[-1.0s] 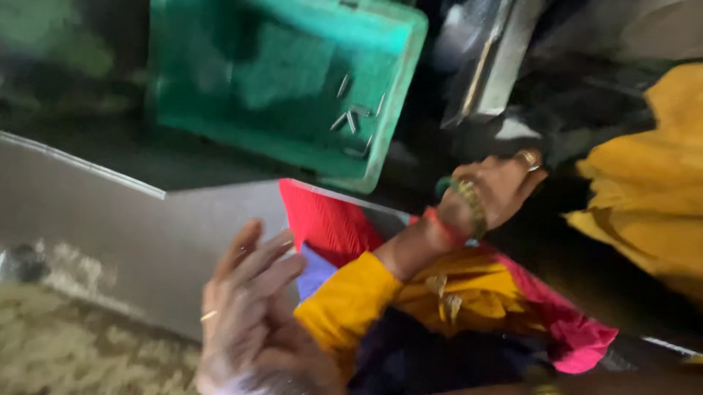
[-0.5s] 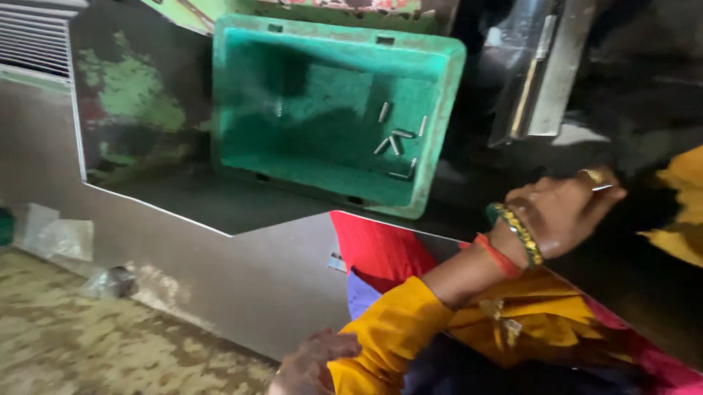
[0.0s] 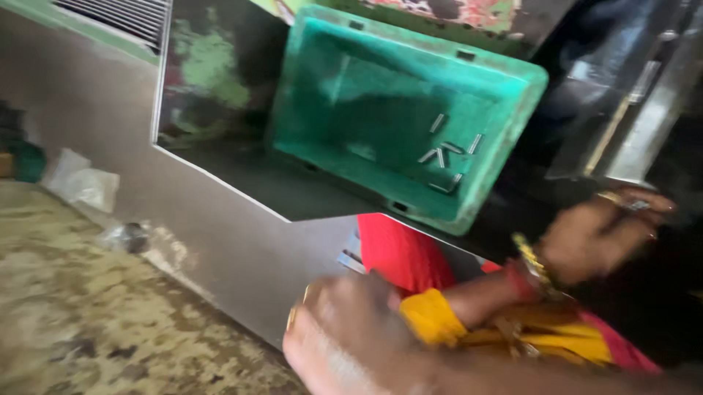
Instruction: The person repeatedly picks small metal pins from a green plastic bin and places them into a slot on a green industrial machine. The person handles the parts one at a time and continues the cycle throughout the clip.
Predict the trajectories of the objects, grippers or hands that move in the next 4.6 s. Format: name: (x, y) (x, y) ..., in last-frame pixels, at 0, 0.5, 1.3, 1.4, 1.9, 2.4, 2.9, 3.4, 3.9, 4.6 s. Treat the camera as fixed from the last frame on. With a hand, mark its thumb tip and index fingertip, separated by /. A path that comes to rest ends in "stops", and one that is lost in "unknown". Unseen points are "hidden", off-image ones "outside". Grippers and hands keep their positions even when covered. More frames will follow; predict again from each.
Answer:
handful of small metal pins: (637, 204) (613, 229) (558, 120) (567, 122) (623, 93) (573, 91) (545, 98) (609, 86) (602, 72) hidden
left hand: (652, 223)/(656, 211) (604, 210)/(635, 198) (553, 113)/(571, 71) (565, 103)/(585, 75) (620, 97)/(624, 78) (574, 58)/(604, 41) (539, 91)/(557, 62) (614, 92)/(621, 73) (579, 87)/(601, 56) (583, 90)/(601, 88)
right hand: (349, 285)/(349, 274) (613, 110)/(595, 79) (645, 61)/(638, 45) (648, 57)/(638, 42) (655, 31)/(637, 26) (638, 76)/(625, 45) (644, 48)/(630, 33) (646, 23)/(626, 12) (642, 68)/(624, 46) (640, 82)/(627, 46)

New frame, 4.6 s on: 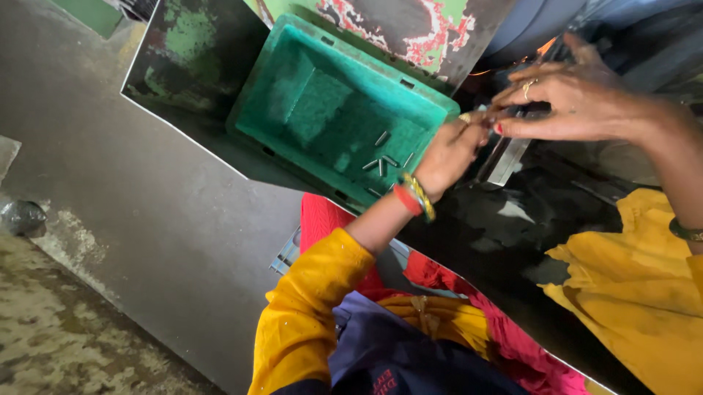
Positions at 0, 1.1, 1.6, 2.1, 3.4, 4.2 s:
cluster of small metal pins: (381, 165) (381, 165) hidden hidden (490, 131) hidden
left hand: (478, 132)/(490, 133) (499, 109)/(508, 92) (381, 158)/(382, 153) (382, 140)/(380, 140) (490, 134)/(495, 124) (402, 128)/(405, 118)
right hand: (510, 131)/(505, 106) (518, 133)/(515, 111) (525, 117)/(520, 106) (524, 113)/(516, 97) (530, 84)/(508, 84) (512, 143)/(511, 110)

